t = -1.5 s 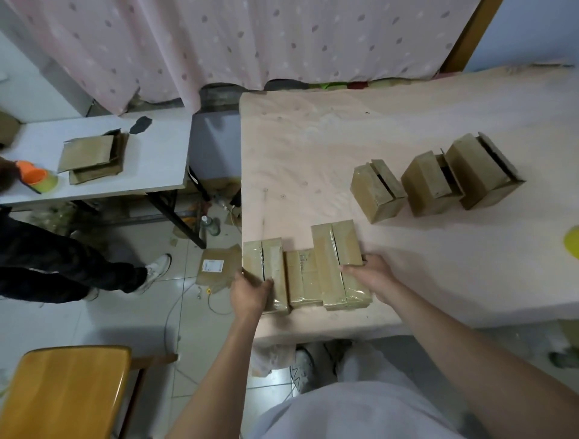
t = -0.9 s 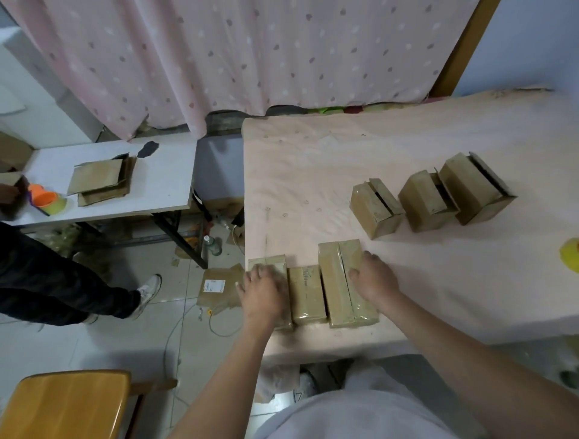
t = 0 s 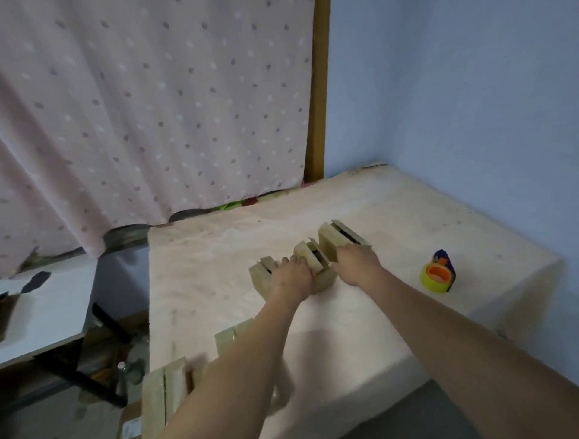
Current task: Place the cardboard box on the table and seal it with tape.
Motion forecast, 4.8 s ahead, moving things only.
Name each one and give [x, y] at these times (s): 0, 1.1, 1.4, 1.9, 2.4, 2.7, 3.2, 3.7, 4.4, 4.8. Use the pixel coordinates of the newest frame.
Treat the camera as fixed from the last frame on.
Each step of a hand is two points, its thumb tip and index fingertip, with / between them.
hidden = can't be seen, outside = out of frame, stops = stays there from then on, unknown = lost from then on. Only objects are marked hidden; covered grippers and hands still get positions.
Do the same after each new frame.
long brown cardboard box: [342, 241] [350, 239] [342, 245] [344, 245] [414, 213] [463, 219] [484, 239] [477, 244] [483, 245] [482, 245]
left hand: [308, 269]/[298, 265] [353, 236]/[344, 243] [340, 235]/[334, 239] [348, 240]/[344, 246] [427, 207]/[421, 214] [482, 214]/[473, 217] [507, 236]/[503, 243] [472, 235]/[459, 239] [473, 237]/[463, 246] [471, 239]/[463, 248]
right hand: [333, 258]/[341, 258] [372, 228]/[370, 229] [354, 231]/[359, 235] [353, 236]/[356, 242] [431, 205]/[430, 209] [479, 212]/[484, 211] [495, 230]/[489, 230] [498, 224]/[496, 222] [503, 227]/[498, 230] [499, 226]/[496, 233]

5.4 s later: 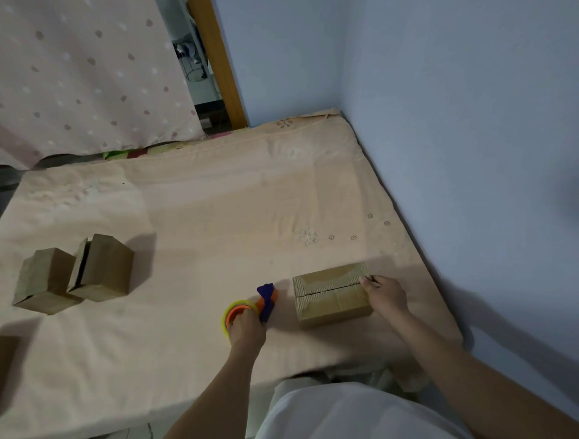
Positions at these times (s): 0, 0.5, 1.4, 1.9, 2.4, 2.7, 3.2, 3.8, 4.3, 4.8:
orange and blue tape dispenser: [250, 312] [285, 261] [310, 287] [309, 287] [311, 287] [312, 287] [315, 288] [316, 288] [317, 288] [321, 283]
left hand: [257, 324]/[253, 325] [278, 242]/[277, 259] [310, 265]/[303, 279] [309, 266]/[303, 276] [311, 266]/[304, 277] [311, 267]/[304, 277] [316, 270]/[304, 281] [318, 268]/[305, 283] [320, 270]/[305, 283] [326, 265]/[310, 277]
right hand: [362, 275]/[364, 280] [360, 276]/[361, 289] [341, 280]/[337, 277] [339, 284]/[337, 280] [344, 284]/[340, 283] [343, 285]/[341, 282] [347, 288]/[347, 283] [350, 289]/[351, 284] [351, 285]/[353, 285] [356, 272]/[361, 276]

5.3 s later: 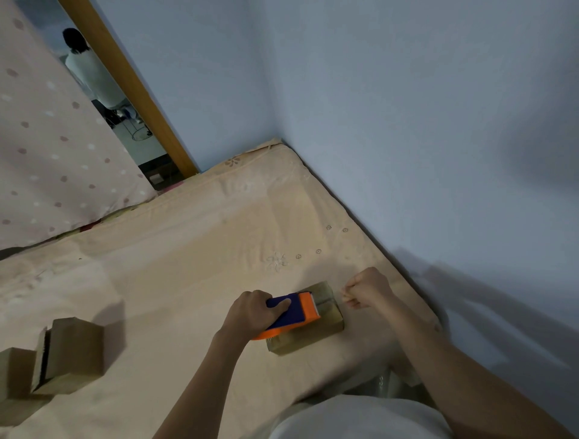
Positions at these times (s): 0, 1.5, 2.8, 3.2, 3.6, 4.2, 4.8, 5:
orange and blue tape dispenser: [285, 315] [282, 313] [284, 314] [275, 316] [264, 322] [264, 321] [254, 325] [253, 326]
left hand: [287, 297]/[271, 314] [281, 295]/[269, 311] [284, 296]/[271, 312] [276, 298]/[259, 315] [270, 304]/[250, 319] [271, 304]/[249, 316] [259, 308]/[239, 324] [258, 309]/[239, 328]
right hand: [344, 291]/[347, 293] [340, 296]/[345, 298] [324, 300]/[334, 300] [326, 301]/[335, 301] [327, 299]/[334, 302] [296, 333]/[309, 319] [296, 325]/[307, 315] [293, 328]/[301, 303]

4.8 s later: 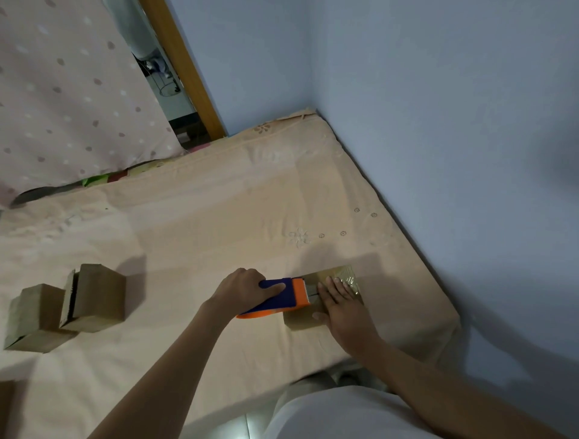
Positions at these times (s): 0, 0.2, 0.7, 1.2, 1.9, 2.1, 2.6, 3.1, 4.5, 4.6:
orange and blue tape dispenser: [273, 297] [273, 298] [261, 302] [262, 299] [260, 301] [259, 300] [236, 309] [243, 307] [238, 333] [238, 333]
left hand: [281, 281]/[258, 294] [280, 282]/[258, 298] [273, 286]/[246, 299] [275, 283]/[250, 292] [272, 289]/[246, 299] [268, 289]/[241, 302] [246, 296]/[219, 310] [262, 294]/[238, 290] [277, 300]/[278, 304] [278, 303]/[278, 304]
right hand: [315, 303]/[325, 295] [313, 306]/[321, 282] [315, 305]/[325, 294] [306, 319]/[308, 291] [304, 306]/[310, 291] [304, 310]/[310, 291] [303, 307]/[311, 293] [303, 305]/[313, 295] [306, 320]/[316, 304] [306, 320]/[316, 304]

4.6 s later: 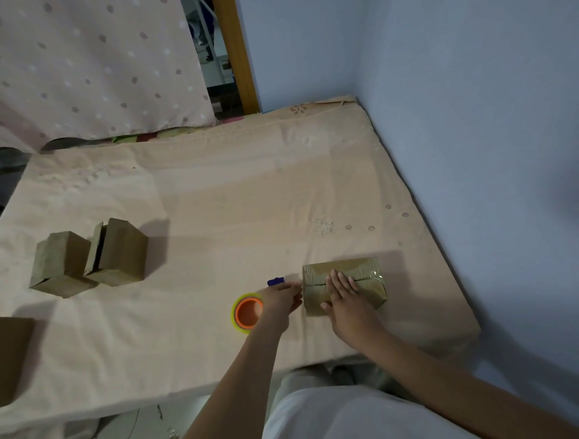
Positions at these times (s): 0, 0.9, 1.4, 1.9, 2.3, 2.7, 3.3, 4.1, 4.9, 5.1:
left hand: [300, 287]/[300, 288] [302, 288]/[303, 284] [303, 288]/[306, 285] [311, 269]/[301, 273] [323, 276]/[315, 282] [317, 275]/[315, 285] [328, 278]/[317, 284] [321, 279]/[314, 285] [333, 285]/[311, 286] [329, 276]/[302, 274]
right hand: [327, 308]/[337, 295] [326, 313]/[335, 302] [325, 299]/[329, 271] [365, 262]/[374, 247] [368, 272]/[376, 278] [368, 266]/[374, 287] [363, 268]/[376, 287] [372, 273]/[381, 289] [341, 266]/[348, 242] [342, 271]/[358, 268]

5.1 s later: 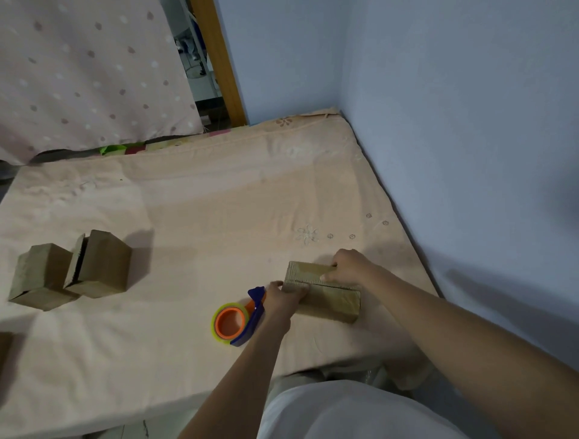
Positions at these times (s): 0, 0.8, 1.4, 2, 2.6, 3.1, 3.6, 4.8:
orange and blue tape dispenser: [238, 319] [238, 319] [238, 319] [247, 305] [280, 305] [287, 311] [294, 313] [266, 320]
left hand: [308, 283]/[282, 282] [318, 285]/[301, 282] [286, 285]/[279, 287] [245, 314]/[244, 317] [267, 292]/[255, 310] [286, 293]/[271, 312] [298, 297]/[282, 305] [276, 300]/[254, 319]
right hand: [320, 279]/[337, 275] [326, 286]/[331, 292] [325, 283]/[329, 291] [326, 282]/[330, 294] [311, 287]/[307, 288] [320, 299]/[319, 296] [332, 297]/[334, 298] [359, 307]/[362, 310]

